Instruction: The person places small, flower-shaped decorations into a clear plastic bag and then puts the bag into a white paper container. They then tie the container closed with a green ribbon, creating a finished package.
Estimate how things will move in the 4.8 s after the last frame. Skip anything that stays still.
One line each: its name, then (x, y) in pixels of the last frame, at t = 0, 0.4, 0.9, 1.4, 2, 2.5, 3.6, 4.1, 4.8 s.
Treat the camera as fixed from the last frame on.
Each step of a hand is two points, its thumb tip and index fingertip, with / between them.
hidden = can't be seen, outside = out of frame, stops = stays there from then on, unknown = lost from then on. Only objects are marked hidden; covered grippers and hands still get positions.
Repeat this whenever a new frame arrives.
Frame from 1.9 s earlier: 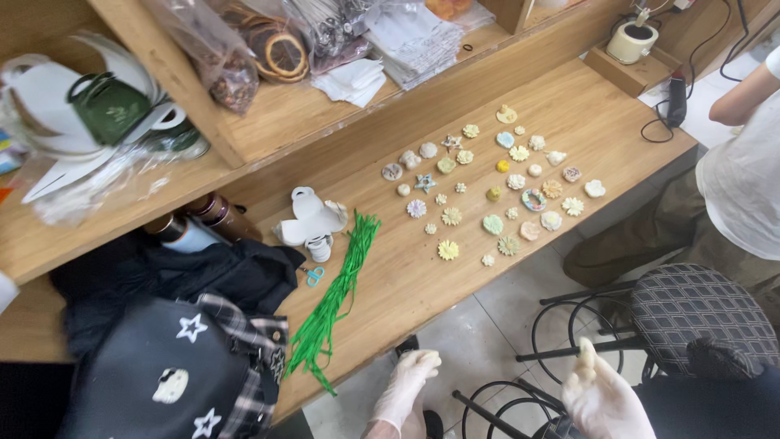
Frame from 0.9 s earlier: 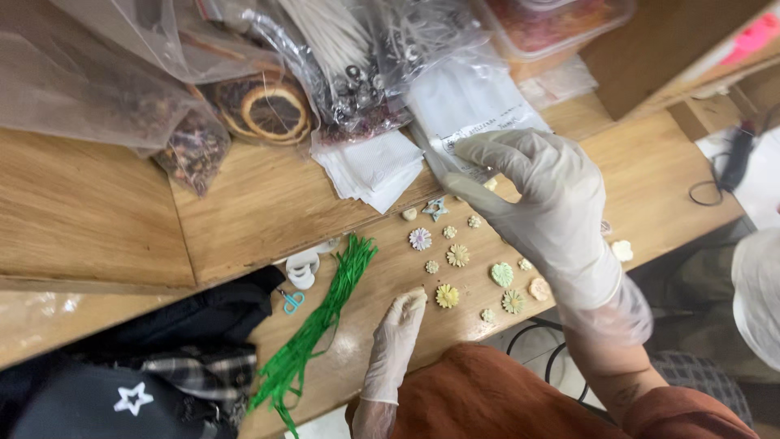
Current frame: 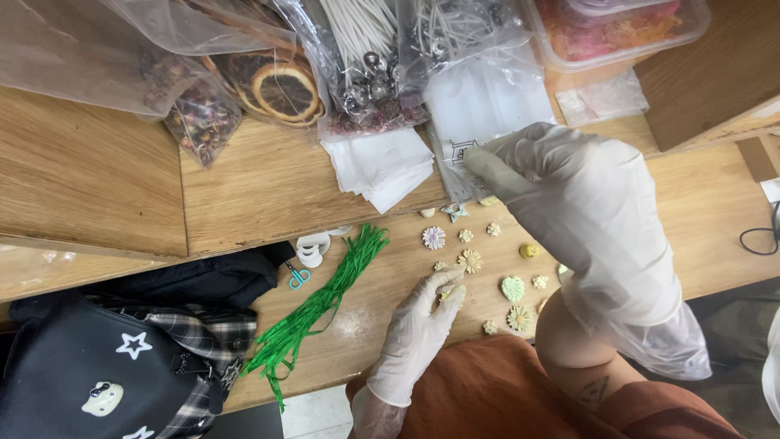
small clear printed plastic bag: (490, 122) (492, 112) (487, 115) (503, 112) (668, 230) (585, 251) (426, 376) (336, 360) (363, 322)
left hand: (461, 296)/(457, 276) (457, 298)/(455, 278) (463, 299)/(462, 282) (502, 210)/(497, 170) (522, 212)/(511, 183) (579, 260)/(558, 235) (420, 369)/(420, 350) (316, 352)/(331, 331) (313, 331)/(263, 300)
right hand: (481, 166)/(510, 175) (488, 186)/(479, 148) (481, 188)/(475, 156) (507, 171)/(509, 147) (743, 217)/(732, 219) (636, 250)/(624, 227) (440, 358)/(433, 341) (384, 364)/(384, 330) (387, 340)/(397, 325)

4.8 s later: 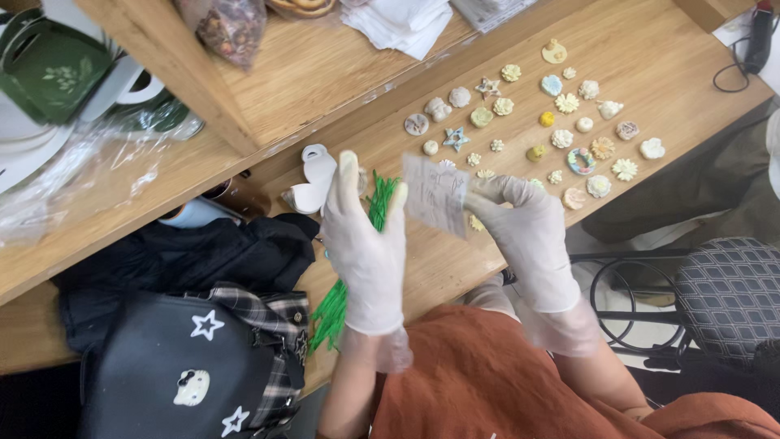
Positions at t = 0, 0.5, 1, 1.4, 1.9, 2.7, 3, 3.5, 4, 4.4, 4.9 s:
small clear printed plastic bag: (436, 195) (467, 200) (484, 185) (443, 194) (386, 196) (377, 198) (385, 197) (393, 195) (410, 209) (413, 218) (423, 218)
left hand: (400, 193)/(347, 162) (475, 215)/(442, 174) (476, 204)/(445, 168) (445, 198)/(407, 168) (361, 198)/(341, 179) (360, 202)/(344, 176) (386, 199)/(348, 173) (389, 194)/(366, 169) (397, 218)/(378, 179) (412, 231)/(388, 199) (382, 211)/(360, 208)
right hand: (467, 201)/(470, 192) (480, 210)/(475, 193) (489, 220)/(482, 201) (464, 209)/(471, 182) (411, 219)/(413, 213) (404, 231)/(406, 226) (407, 231)/(412, 224) (414, 222)/(420, 217) (437, 205)/(448, 203) (440, 217)/(448, 213) (439, 216)/(448, 214)

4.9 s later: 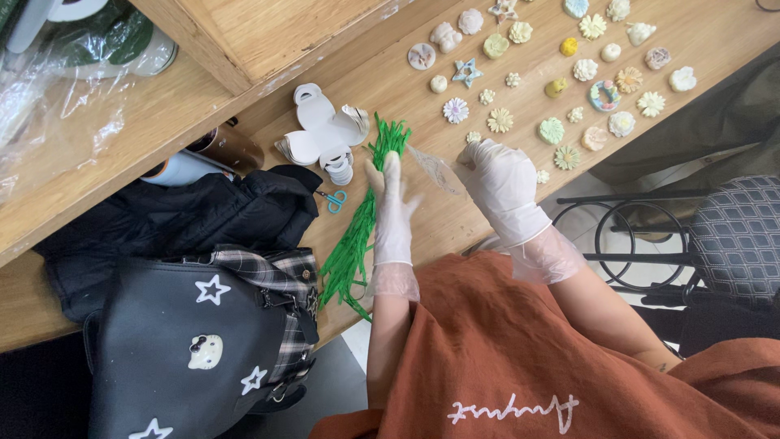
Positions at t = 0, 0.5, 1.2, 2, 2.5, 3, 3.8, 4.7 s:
small clear printed plastic bag: (436, 171) (436, 194) (441, 191) (442, 183) (465, 193) (445, 208) (449, 215) (467, 249)
left hand: (392, 164)/(367, 162) (410, 165)/(421, 159) (421, 166)/(417, 160) (414, 167)/(436, 165) (439, 176)/(453, 175) (424, 190)/(442, 185) (428, 194)/(450, 188) (443, 241)/(459, 222)
right hand: (454, 168)/(464, 165) (450, 183)/(458, 177) (460, 186)/(462, 170) (546, 197)/(549, 184) (602, 175)/(609, 170) (612, 186)/(615, 182) (611, 185)/(615, 179) (579, 174)/(577, 149)

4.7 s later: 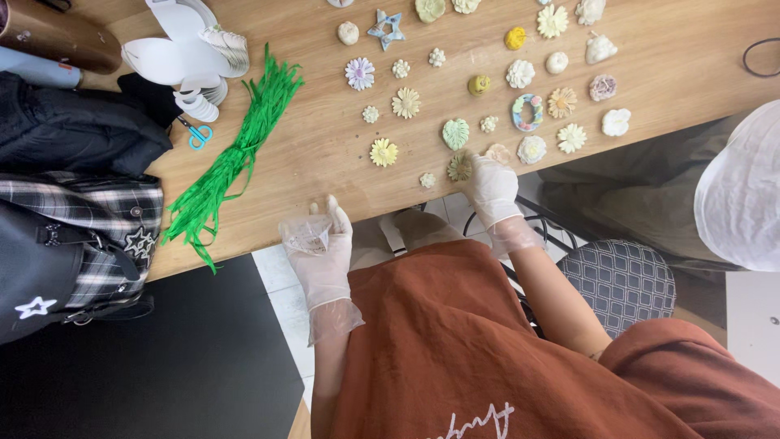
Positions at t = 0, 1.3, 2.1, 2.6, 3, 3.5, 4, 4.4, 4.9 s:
small clear printed plastic bag: (306, 234) (307, 203) (304, 186) (306, 186) (301, 185) (273, 186) (280, 184) (295, 184) (335, 206)
small cream flower decoration: (370, 115) (389, 110) (315, 230) (308, 201) (299, 198) (277, 198) (272, 189) (296, 185) hidden
left hand: (279, 222)/(312, 203) (270, 196)/(303, 179) (259, 183)/(279, 170) (261, 177)/(278, 160) (254, 174)/(276, 137) (226, 180)/(258, 123) (233, 173)/(265, 119) (245, 178)/(284, 120) (292, 187)/(336, 138)
right hand: (458, 185)/(468, 158) (387, 113)/(405, 105) (325, 238)/(323, 230) (313, 209)/(316, 194) (304, 207)/(323, 202) (306, 237)/(290, 188) (315, 247)/(286, 204) (373, 210)/(358, 180) (366, 225)/(330, 207)

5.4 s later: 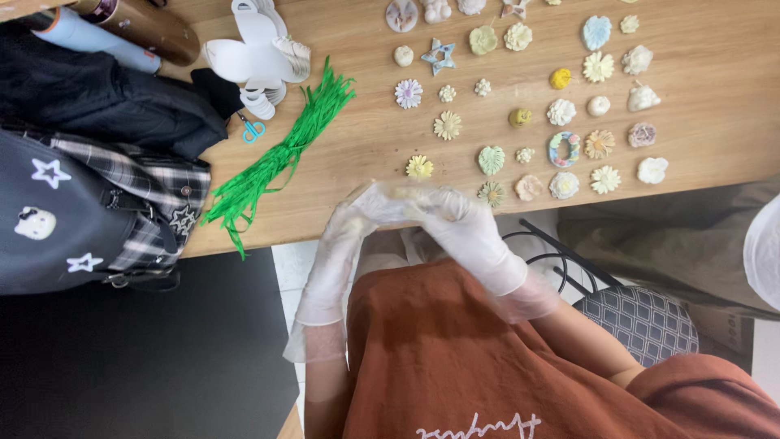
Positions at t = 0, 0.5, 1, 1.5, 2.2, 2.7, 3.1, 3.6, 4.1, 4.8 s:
small clear printed plastic bag: (388, 205) (417, 230) (378, 218) (306, 206) (269, 194) (244, 130) (289, 138) (281, 131) (283, 131) (326, 157)
small cream flower decoration: hidden hidden hidden hidden hidden hidden (298, 125) (290, 127) (292, 134) (328, 160)
left hand: (362, 219)/(369, 184) (402, 213)/(407, 198) (347, 196)/(358, 188) (269, 207)/(290, 183) (237, 170)/(242, 162) (246, 152)/(264, 144) (267, 135)/(284, 124) (268, 131)/(284, 116) (283, 133)/(291, 126) (254, 72)/(240, 66)
right hand: (410, 213)/(403, 198) (433, 216)/(426, 217) (393, 186)/(385, 170) (331, 178)/(313, 171) (276, 172)/(282, 158) (265, 147)/(266, 139) (296, 120)/(300, 95) (289, 110)/(296, 118) (277, 116)/(287, 107) (340, 150)/(349, 146)

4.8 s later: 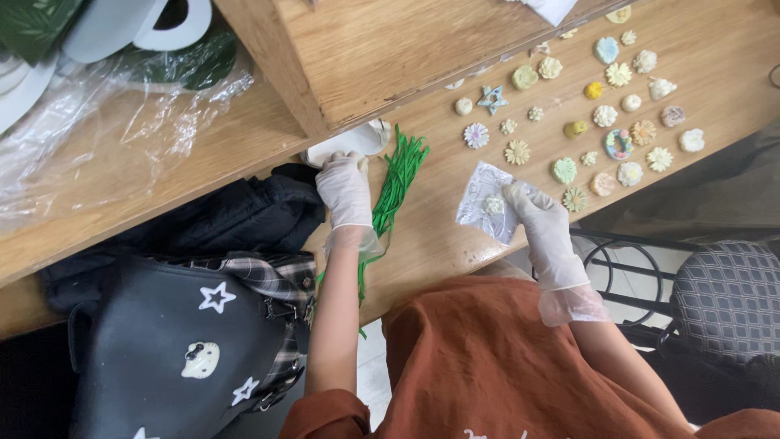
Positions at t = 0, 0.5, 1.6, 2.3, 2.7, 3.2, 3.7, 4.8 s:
small clear printed plastic bag: (490, 202) (523, 196) (517, 216) (458, 205) (460, 206) (464, 200) (461, 199) (439, 222)
small cream flower decoration: (492, 205) (526, 199) (517, 213) hidden hidden hidden hidden hidden
white petal-shaped paper container: (346, 145) (338, 145) (468, 198) (458, 203) (455, 203) (460, 199) (457, 198) (440, 222)
left hand: (367, 159)/(352, 157) (353, 165)/(346, 167) (494, 239)/(479, 232) (489, 238)/(479, 236) (455, 238)/(438, 240) (440, 220)/(422, 224) (429, 216)/(422, 218) (429, 238)/(407, 241)
right hand: (510, 190)/(506, 187) (545, 185)/(534, 189) (535, 201)/(520, 206) (465, 198)/(459, 197) (466, 206)/(471, 190) (472, 238)/(460, 209) (464, 238)/(455, 206) (449, 211)/(460, 198)

